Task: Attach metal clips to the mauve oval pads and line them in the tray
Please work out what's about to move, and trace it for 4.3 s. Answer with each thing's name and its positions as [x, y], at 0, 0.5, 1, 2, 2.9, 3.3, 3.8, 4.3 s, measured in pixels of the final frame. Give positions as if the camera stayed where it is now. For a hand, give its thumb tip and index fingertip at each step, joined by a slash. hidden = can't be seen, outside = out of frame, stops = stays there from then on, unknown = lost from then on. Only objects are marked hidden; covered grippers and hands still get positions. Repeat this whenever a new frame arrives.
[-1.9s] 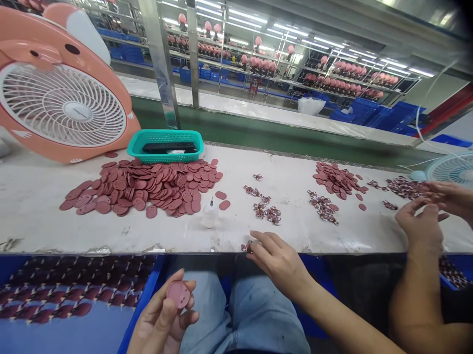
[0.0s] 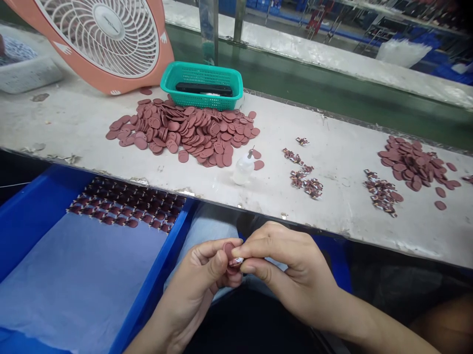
mauve oval pad: [231, 256] [228, 254] [221, 250] [211, 256] [144, 245] [135, 232] [139, 230] hidden
metal clip: [236, 262] [233, 264] [225, 258] [218, 253] [146, 248] [126, 233] [130, 231] hidden
left hand: [229, 249]/[239, 246] [226, 249]/[238, 245] [221, 247]/[230, 240] [205, 247]/[228, 245] [137, 240]/[144, 245] [133, 230]/[132, 233] [138, 226]/[135, 229] [177, 182]/[170, 162]
right hand: [243, 263]/[231, 263] [241, 262]/[230, 264] [231, 259]/[222, 257] [223, 265]/[212, 246] [143, 255]/[139, 249] [198, 237]/[186, 234] [215, 225]/[202, 223] [232, 180]/[246, 159]

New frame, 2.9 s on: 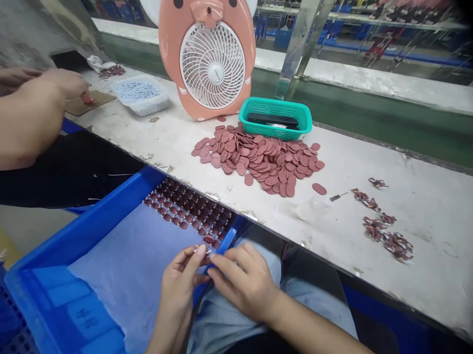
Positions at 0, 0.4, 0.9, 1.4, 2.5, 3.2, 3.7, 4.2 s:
mauve oval pad: [206, 252] [186, 231] [187, 230] hidden [212, 233] stops
metal clip: [208, 255] [180, 230] [181, 229] hidden [210, 231] stops
translucent glue bottle: [312, 210] [312, 210] [312, 210] [311, 205] [337, 278] [318, 274] [348, 300] [401, 346]
mauve oval pad: [248, 179] [248, 179] [248, 179] [248, 179] [269, 266] [290, 288] [275, 271] [281, 278]
left hand: [207, 246]/[206, 251] [187, 230]/[184, 232] [190, 227]/[185, 228] [244, 201]/[242, 181] [271, 271]/[268, 253] [300, 310]/[295, 281] [281, 271]/[278, 252] [290, 283]/[283, 261]
right hand: [217, 266]/[213, 258] [260, 261]/[252, 256] [278, 254]/[268, 249] [299, 211]/[315, 192] [328, 280]/[314, 258] [313, 287]/[296, 254] unknown

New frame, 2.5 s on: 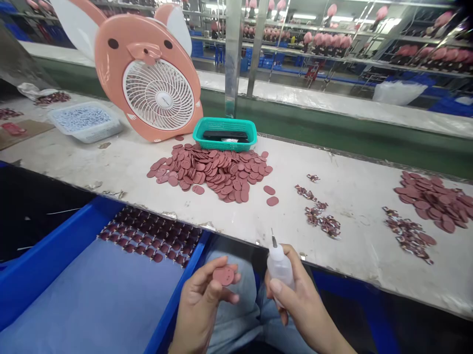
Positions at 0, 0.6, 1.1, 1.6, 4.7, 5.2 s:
translucent glue bottle: [280, 270] [264, 271] [280, 287] [305, 313] [289, 162] [289, 162]
mauve oval pad: [224, 275] [238, 292] [226, 279] [229, 284] hidden hidden
metal clip: hidden hidden hidden hidden [317, 137] [353, 181]
left hand: [218, 279]/[222, 263] [240, 309]/[240, 283] [220, 277]/[227, 260] [226, 286]/[230, 267] unknown
right hand: [268, 274]/[265, 257] [254, 284]/[251, 257] unknown

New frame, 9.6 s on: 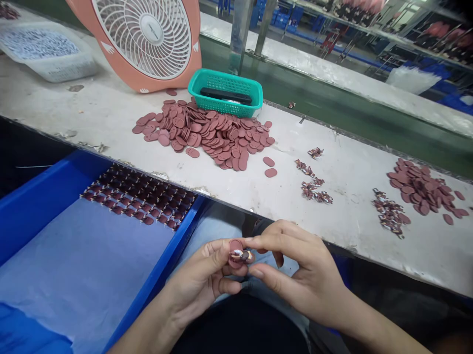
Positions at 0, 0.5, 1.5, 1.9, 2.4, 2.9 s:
mauve oval pad: [236, 254] [231, 239] [150, 229] [153, 229] [151, 226] [151, 226]
metal clip: [242, 256] [237, 247] [141, 232] [145, 230] [150, 225] [150, 225]
left hand: [236, 243]/[245, 251] [217, 229]/[238, 230] [149, 230]/[148, 230] [150, 229]/[150, 229] [148, 221]/[143, 222] [280, 213]/[280, 181]
right hand: [252, 267]/[243, 246] [241, 250]/[233, 241] [219, 241]/[210, 238] [226, 236]/[217, 235] [266, 215]/[260, 208] [279, 132]/[286, 128]

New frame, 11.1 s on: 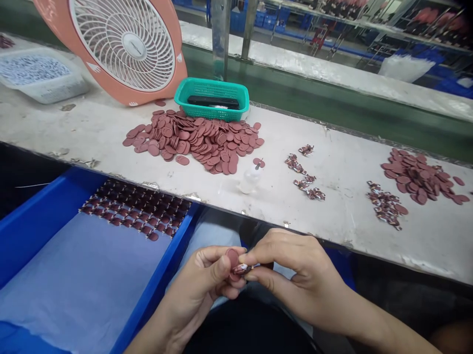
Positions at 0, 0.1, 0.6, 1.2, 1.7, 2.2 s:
mauve oval pad: [233, 262] [233, 264] [230, 262] [232, 259] [225, 262] [212, 263]
metal clip: [242, 267] [242, 272] [238, 270] [240, 265] [232, 267] [218, 266]
left hand: [234, 253]/[245, 259] [234, 255]/[245, 260] [235, 253]/[240, 271] [236, 250]/[243, 252] [226, 253]/[235, 263] [208, 252]/[225, 260]
right hand: [250, 272]/[239, 268] [249, 273]/[238, 271] [246, 271]/[234, 271] [245, 267]/[233, 267] [238, 282]/[227, 262] [224, 280]/[214, 261]

